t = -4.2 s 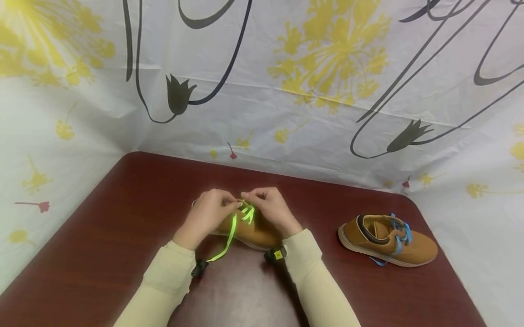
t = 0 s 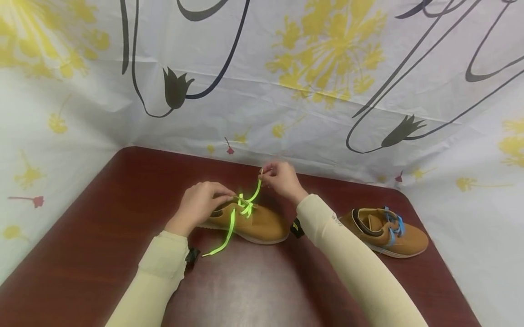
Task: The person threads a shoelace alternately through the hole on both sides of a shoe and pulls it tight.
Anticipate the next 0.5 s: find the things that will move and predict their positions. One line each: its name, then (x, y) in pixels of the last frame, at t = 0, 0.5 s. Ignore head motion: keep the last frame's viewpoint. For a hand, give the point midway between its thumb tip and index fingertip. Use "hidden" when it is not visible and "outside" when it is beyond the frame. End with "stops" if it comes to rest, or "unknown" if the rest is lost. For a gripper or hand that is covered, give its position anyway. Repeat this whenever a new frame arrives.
right hand: (264, 176) (274, 189)

